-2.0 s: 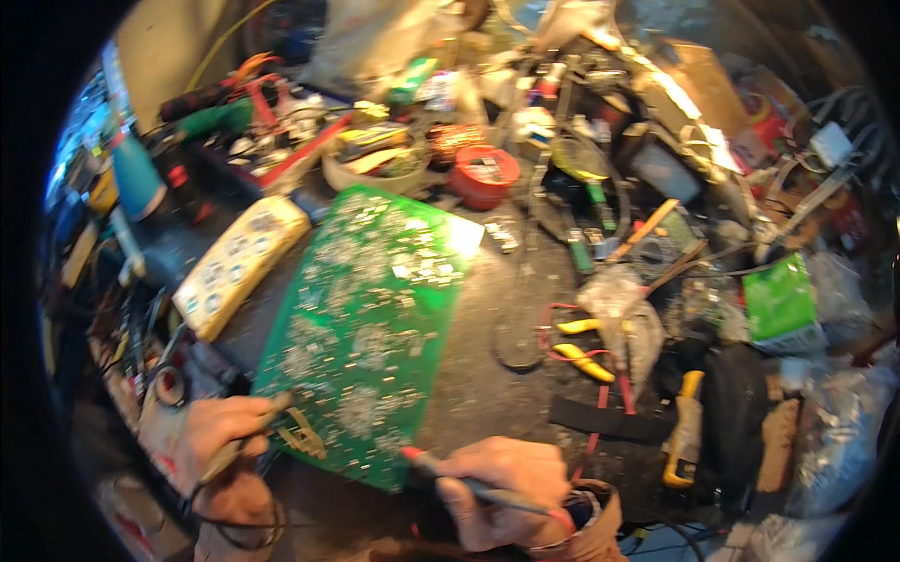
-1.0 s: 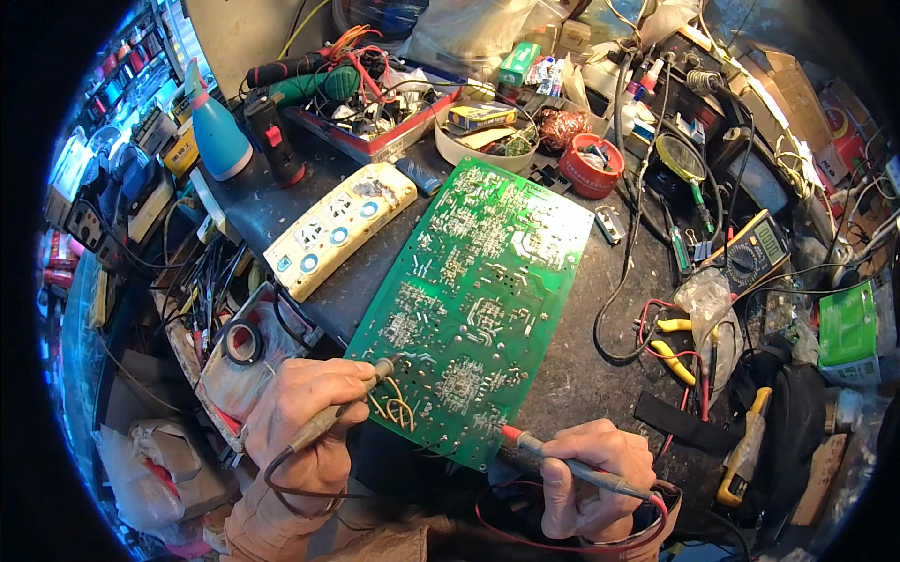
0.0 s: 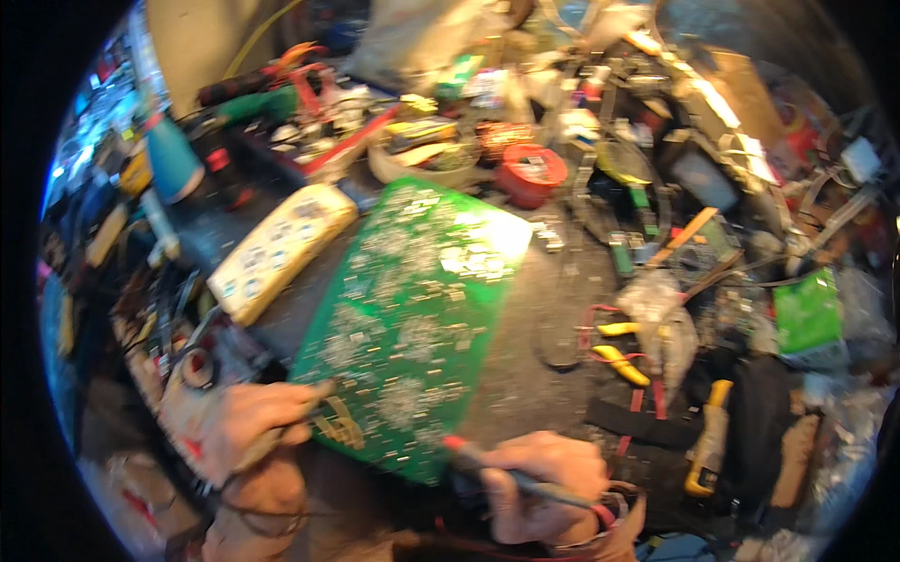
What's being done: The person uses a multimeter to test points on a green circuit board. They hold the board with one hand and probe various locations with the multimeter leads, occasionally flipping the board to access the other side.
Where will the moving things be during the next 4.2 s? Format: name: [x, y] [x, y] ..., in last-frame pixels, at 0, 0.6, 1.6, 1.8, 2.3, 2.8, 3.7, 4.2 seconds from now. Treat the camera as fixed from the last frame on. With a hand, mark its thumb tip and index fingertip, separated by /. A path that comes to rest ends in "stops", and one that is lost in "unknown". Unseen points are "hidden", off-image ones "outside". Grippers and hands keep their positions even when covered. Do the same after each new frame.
red-tipped multimeter probe: [519, 479] [520, 475] [518, 477] [509, 476] [523, 472] [522, 482] [520, 483] [541, 458]
right hand: [480, 465]/[489, 459] [481, 462]/[492, 455] [482, 461]/[491, 454] [472, 462]/[481, 454] [482, 460]/[494, 453] [482, 471]/[497, 462] [486, 470]/[499, 461] [521, 454]/[533, 437]

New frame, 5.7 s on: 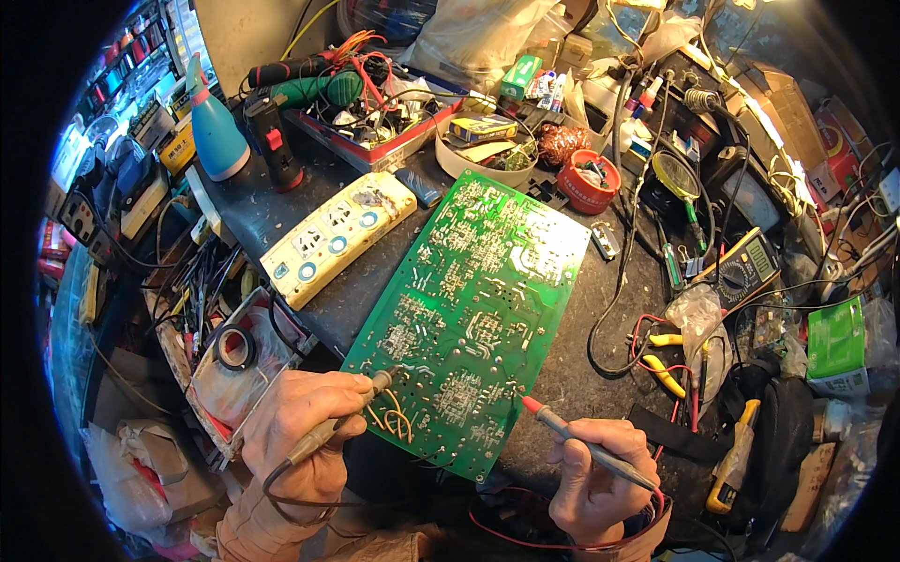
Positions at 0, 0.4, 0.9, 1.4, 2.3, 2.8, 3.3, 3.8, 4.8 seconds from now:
left hand: [384, 424]/[351, 395] [369, 424]/[341, 396] [365, 425]/[336, 393] [379, 415]/[351, 396] [376, 417]/[350, 394] [361, 427]/[332, 392] [365, 426]/[338, 397] [376, 424]/[346, 395] [380, 425]/[348, 395]
right hand: [568, 438]/[581, 428] [550, 439]/[568, 425] [548, 436]/[566, 425] [563, 434]/[576, 426] [560, 440]/[574, 431] [558, 436]/[565, 430] [549, 436]/[565, 427] [554, 436]/[571, 429] [560, 432]/[577, 419]

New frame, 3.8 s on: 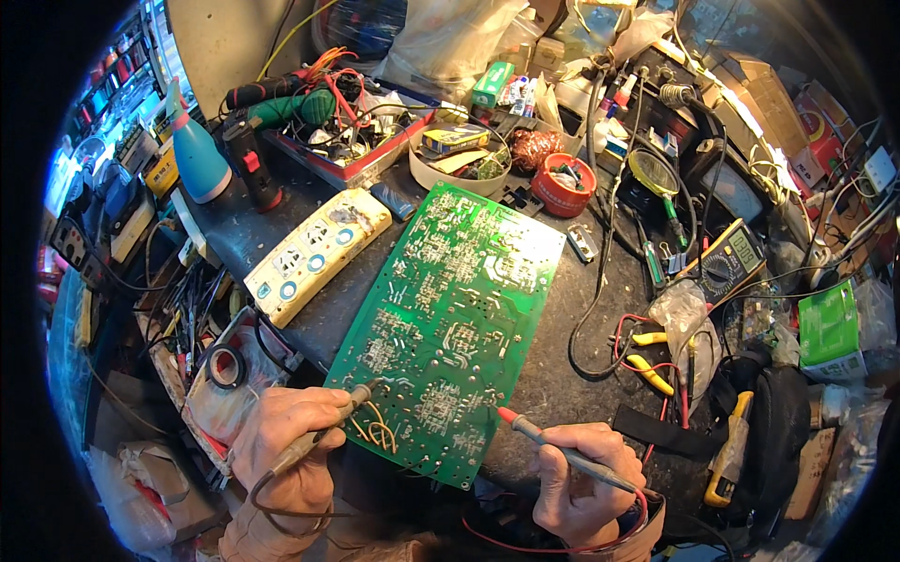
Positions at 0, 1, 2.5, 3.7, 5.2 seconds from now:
red-tipped multimeter probe: [565, 454] [567, 444] [565, 445] [548, 444] [560, 441]
left hand: [356, 436]/[328, 409] [360, 436]/[329, 409] [358, 438]/[326, 409] [335, 438]/[311, 410] [358, 435]/[328, 410]
right hand: [535, 441]/[553, 434] [541, 438]/[558, 424] [540, 433]/[555, 423] [523, 436]/[539, 419] [537, 432]/[552, 423]

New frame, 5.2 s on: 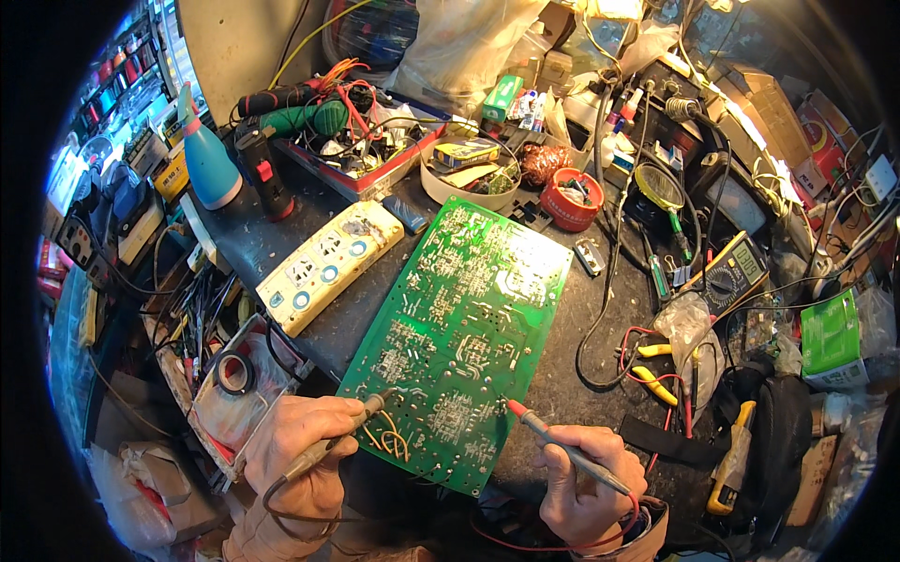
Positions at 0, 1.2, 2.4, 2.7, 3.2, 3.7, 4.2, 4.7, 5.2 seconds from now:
red-tipped multimeter probe: [568, 450] [568, 449] [593, 465] [590, 454] [575, 461] [585, 427] [634, 343] [661, 334] [630, 310]
black-tipped multimeter probe: [333, 436] [332, 436] [338, 426] [393, 509] [564, 503] [581, 463] [658, 355] [678, 330] [647, 308]
left hand: [373, 443]/[342, 419] [370, 441]/[342, 417] [362, 420]/[347, 408] [422, 510]/[407, 492] [502, 559]/[525, 548] [419, 489]/[396, 497] [421, 483]/[403, 493] [355, 451]/[357, 462] [317, 395]/[328, 402]
right hand: [546, 441]/[560, 433] [545, 440]/[561, 431] [572, 455]/[585, 440] [551, 459]/[562, 447] [528, 498]/[546, 463] [584, 483]/[575, 404] [649, 341]/[644, 312] [673, 304]/[665, 276] [639, 285]/[637, 261]

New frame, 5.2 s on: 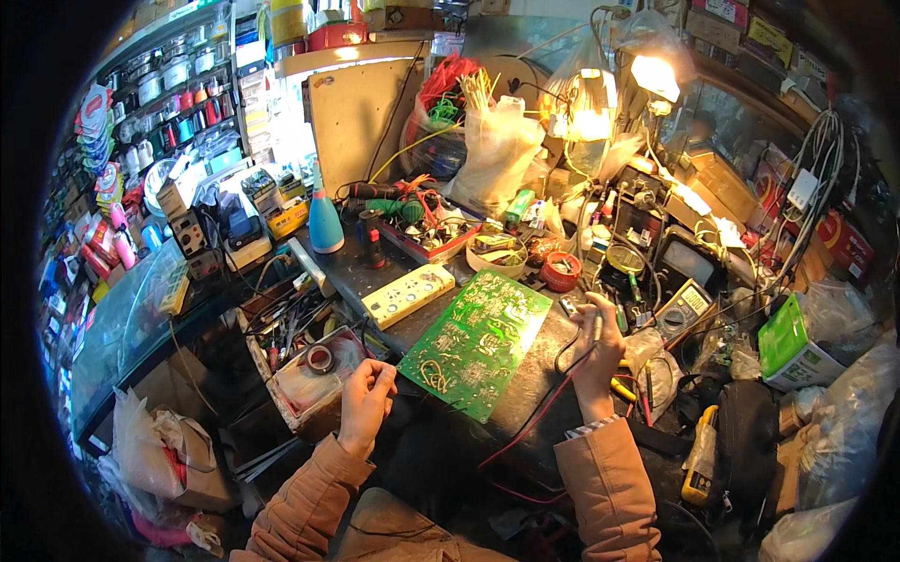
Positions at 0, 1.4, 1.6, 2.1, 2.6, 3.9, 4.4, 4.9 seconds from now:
red-tipped multimeter probe: [586, 326] [592, 361] [587, 353] [579, 342] [572, 347] stops
black-tipped multimeter probe: [598, 325] [603, 355] [599, 352] [586, 348] stops
left hand: [390, 364]/[393, 374] [371, 345]/[379, 351] [383, 433]/[387, 439] [412, 429]/[424, 430] [429, 417]/[440, 417] [329, 423]/[345, 417] [342, 441]/[356, 436] [369, 446]/[380, 444]
right hand: [589, 309]/[589, 297] [591, 353]/[595, 339] [588, 344]/[594, 325] [581, 331]/[583, 313] [578, 329]/[578, 314] stops

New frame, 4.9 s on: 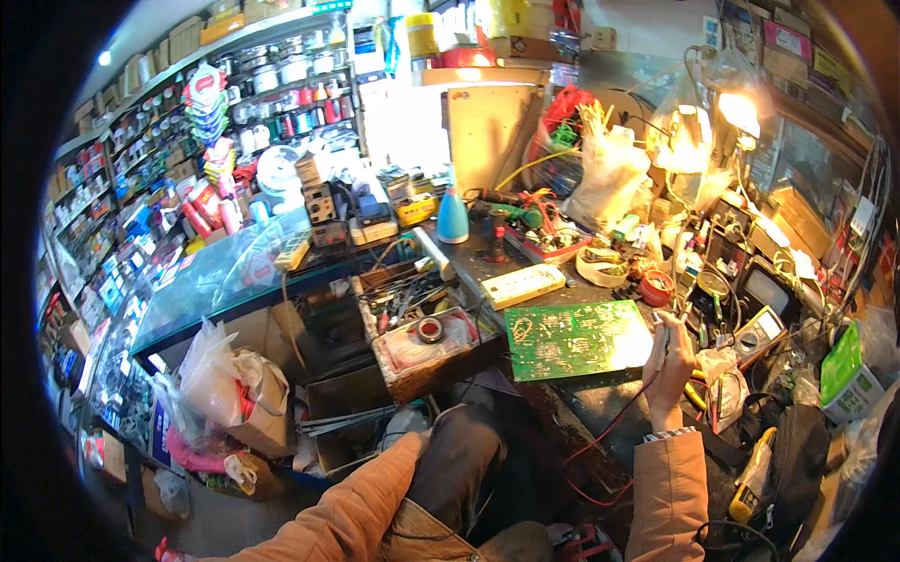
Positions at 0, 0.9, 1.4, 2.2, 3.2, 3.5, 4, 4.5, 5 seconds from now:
left hand: [447, 425]/[458, 426] [523, 435]/[519, 430] [520, 423]/[528, 429] [519, 419]/[538, 431] [539, 417]/[552, 426] [541, 423]/[552, 424] [601, 458]/[618, 440] [646, 327]/[650, 360] [620, 388]/[643, 398]
right hand: [665, 327]/[664, 316] [665, 323]/[664, 312] [663, 323]/[662, 312] [663, 325]/[661, 314] [665, 326]/[663, 312] [663, 325]/[660, 315] [665, 333]/[657, 329] stops

